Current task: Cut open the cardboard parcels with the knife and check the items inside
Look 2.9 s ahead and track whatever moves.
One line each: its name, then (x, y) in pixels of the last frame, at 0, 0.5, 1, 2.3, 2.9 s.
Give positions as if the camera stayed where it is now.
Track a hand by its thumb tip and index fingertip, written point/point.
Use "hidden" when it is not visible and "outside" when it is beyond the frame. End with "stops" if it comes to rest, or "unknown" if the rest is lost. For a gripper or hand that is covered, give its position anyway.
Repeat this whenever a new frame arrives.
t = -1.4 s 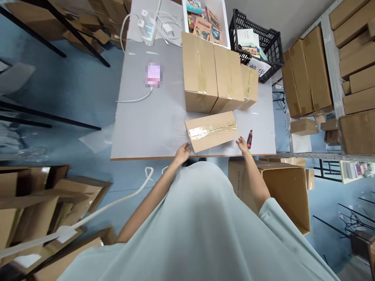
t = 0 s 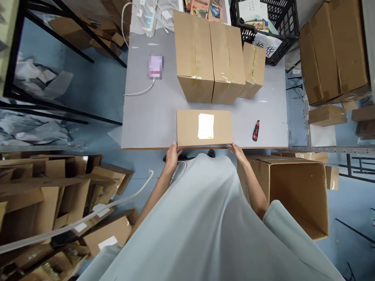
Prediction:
left hand: (175, 140)/(181, 142) (163, 132)/(172, 127) (165, 124)/(174, 122) unknown
right hand: (232, 141)/(228, 142) (235, 135)/(230, 129) (228, 126)/(228, 120) (230, 130)/(227, 130) (229, 134)/(225, 132)

